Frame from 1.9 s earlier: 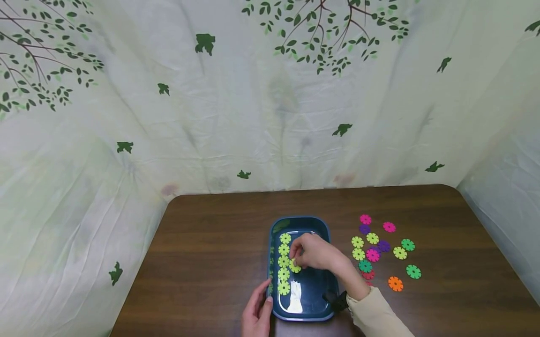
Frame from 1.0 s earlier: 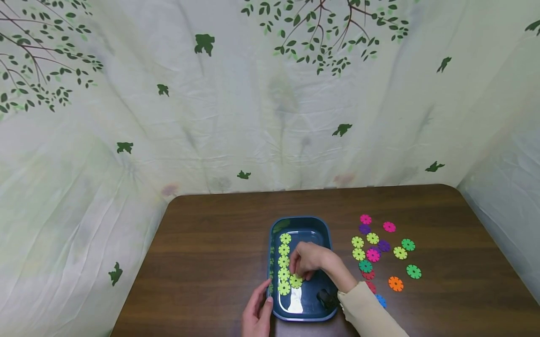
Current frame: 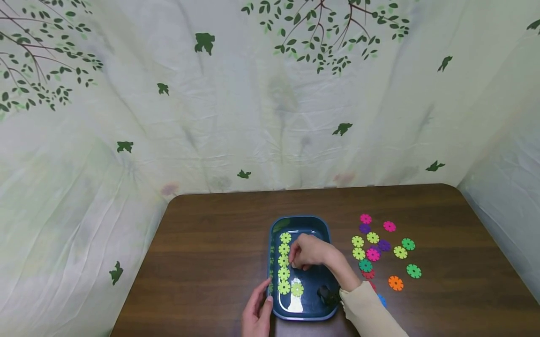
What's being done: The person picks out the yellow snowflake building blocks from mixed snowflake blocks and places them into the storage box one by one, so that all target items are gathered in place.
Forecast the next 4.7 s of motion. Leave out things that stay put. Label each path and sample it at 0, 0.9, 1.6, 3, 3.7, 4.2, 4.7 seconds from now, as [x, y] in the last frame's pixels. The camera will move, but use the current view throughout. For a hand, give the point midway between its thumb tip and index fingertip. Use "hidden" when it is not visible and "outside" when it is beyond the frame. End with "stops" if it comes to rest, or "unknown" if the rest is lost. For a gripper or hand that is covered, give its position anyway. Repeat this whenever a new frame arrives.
right hand: [284, 264] [287, 243] [318, 248] [347, 249] [345, 256] stops

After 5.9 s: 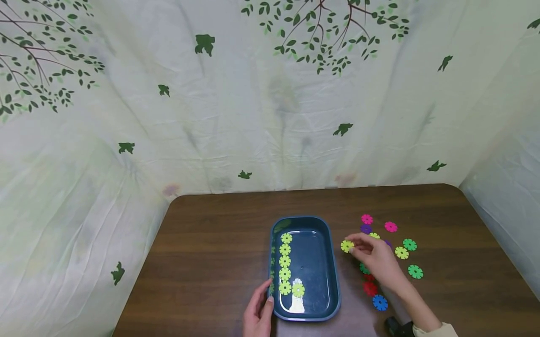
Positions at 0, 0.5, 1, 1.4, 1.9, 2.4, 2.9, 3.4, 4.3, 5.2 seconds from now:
yellow snowflake block: [347, 245] [333, 248] [312, 254] [300, 262] [297, 264] [298, 269] [297, 273] stops
right hand: [339, 245] [326, 246] [306, 253] [293, 260] [289, 262] [288, 264] [288, 267] [284, 264] [293, 262] [341, 258]

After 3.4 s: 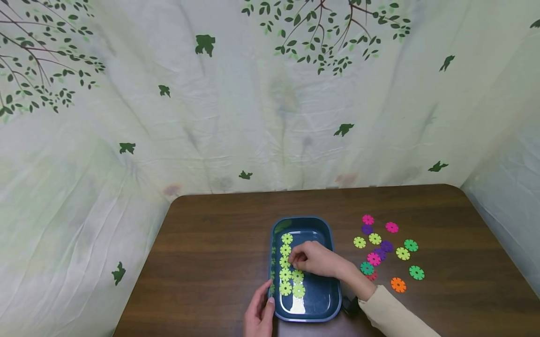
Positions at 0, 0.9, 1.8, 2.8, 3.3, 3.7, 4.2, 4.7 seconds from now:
right hand: [284, 264] [293, 263] [342, 259] [390, 252] stops

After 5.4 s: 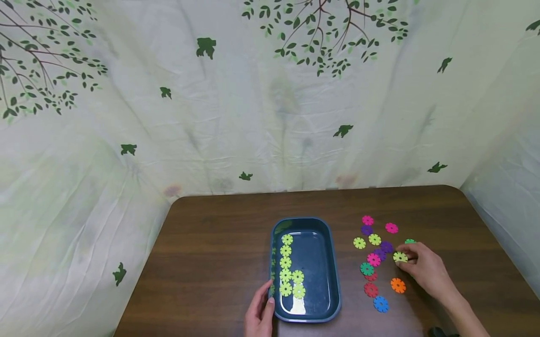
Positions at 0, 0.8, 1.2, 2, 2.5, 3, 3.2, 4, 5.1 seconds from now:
yellow snowflake block: [400, 257] [388, 255] [374, 250] [345, 245] [327, 244] [310, 250] [306, 250] [296, 251] [297, 262]
right hand: [389, 258] [380, 252] [367, 249] [338, 243] [322, 242] [304, 248] [299, 248] [290, 251] [289, 258]

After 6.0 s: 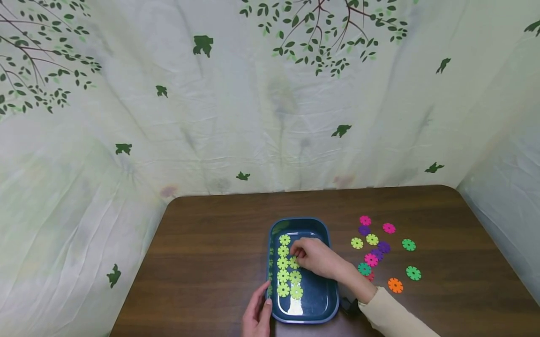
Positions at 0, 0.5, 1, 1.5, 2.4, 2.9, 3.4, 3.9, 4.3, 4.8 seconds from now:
yellow snowflake block: [357, 243] [357, 243] [357, 243] [357, 243] [357, 241] [358, 243] [355, 243] [351, 244] [345, 236] [333, 231]
right hand: [286, 257] [290, 259] [319, 245] [339, 243] [347, 241] [346, 243] [347, 244] [344, 241] [339, 236] [329, 229]

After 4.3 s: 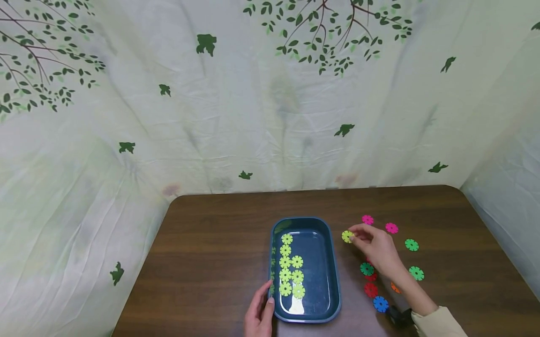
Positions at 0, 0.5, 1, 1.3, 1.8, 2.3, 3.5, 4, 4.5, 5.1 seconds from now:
yellow snowflake block: [348, 236] [336, 231] [320, 236] [311, 239] [301, 241] [297, 243] [296, 248] stops
right hand: [342, 235] [332, 229] [316, 235] [306, 237] [295, 240] [289, 240] stops

